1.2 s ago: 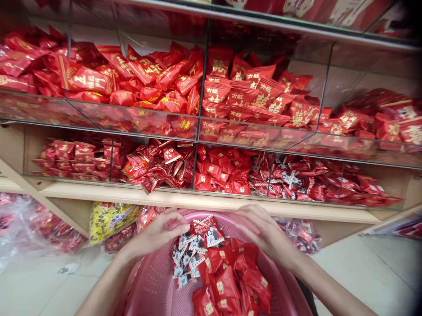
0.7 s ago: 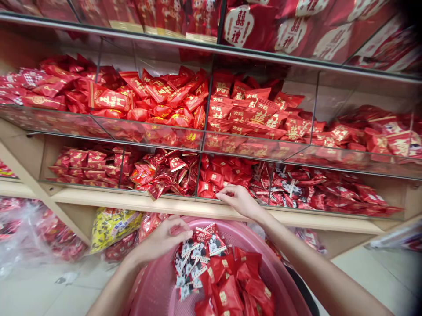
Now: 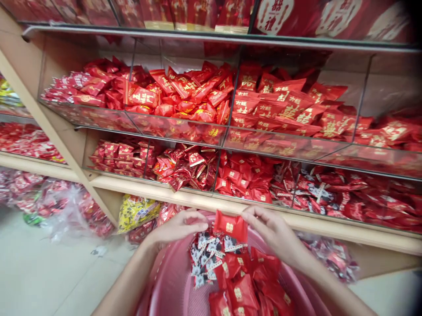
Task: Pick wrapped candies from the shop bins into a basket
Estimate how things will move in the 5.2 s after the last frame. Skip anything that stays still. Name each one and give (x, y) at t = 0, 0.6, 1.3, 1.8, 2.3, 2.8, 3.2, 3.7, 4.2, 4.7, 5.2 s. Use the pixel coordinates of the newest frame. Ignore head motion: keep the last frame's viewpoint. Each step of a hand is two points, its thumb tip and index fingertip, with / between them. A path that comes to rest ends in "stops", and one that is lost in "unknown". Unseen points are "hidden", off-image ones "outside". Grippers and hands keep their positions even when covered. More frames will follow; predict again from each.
pink plastic basket: (228, 288) (226, 292) (226, 291) (228, 303) (229, 300) (228, 294) (227, 284) (229, 285) (230, 289) (234, 298) (229, 296)
red candy packet with gold emblem: (231, 227) (218, 243) (217, 242) (243, 244) (298, 274) (296, 283) hidden hidden hidden hidden hidden
red candy packet with gold emblem: hidden hidden hidden hidden hidden hidden hidden hidden (240, 186) (248, 182) (295, 277)
right hand: (245, 213)/(246, 225) (229, 231)/(230, 245) (230, 230)/(230, 242) (257, 234)/(257, 245) (322, 274)/(315, 276) (315, 292)/(311, 291) (302, 285)/(295, 283) (250, 184)/(250, 188) (240, 177)/(243, 182) (260, 184)/(264, 186) (313, 278)/(328, 300)

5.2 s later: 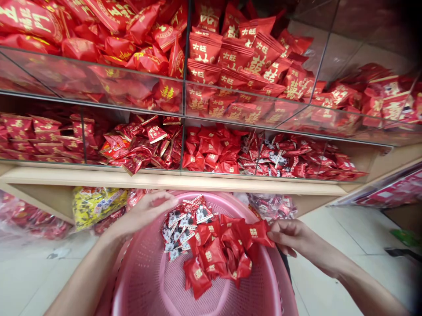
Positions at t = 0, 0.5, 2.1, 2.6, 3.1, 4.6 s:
pink plastic basket: (196, 268) (196, 270) (195, 263) (200, 250) (203, 269) (204, 269)
red candy packet with gold emblem: (255, 233) (245, 254) hidden hidden hidden hidden
left hand: (179, 201)/(181, 205) (179, 201)/(181, 206) (172, 203)/(175, 207) stops
right hand: (268, 231)/(277, 244) (257, 251)/(268, 263) unknown

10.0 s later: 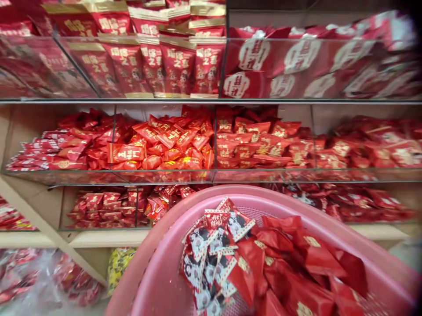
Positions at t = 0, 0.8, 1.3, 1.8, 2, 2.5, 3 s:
dark red candy with gold ends: hidden hidden hidden hidden hidden (180, 204) (191, 287)

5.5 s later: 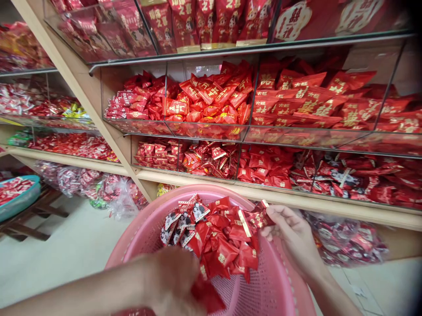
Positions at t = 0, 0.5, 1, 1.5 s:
dark red candy with gold ends: (256, 218) (255, 220) (255, 222) (253, 227)
red candy packet with gold emblem: (207, 295) (219, 195) hidden hidden
left hand: (204, 284)/(188, 290) (219, 199)/(208, 202) (209, 245)/(200, 241) (135, 245)/(140, 224)
right hand: (267, 210)/(266, 211) (266, 213)/(266, 214) (266, 214)/(267, 215) (262, 218)/(264, 220)

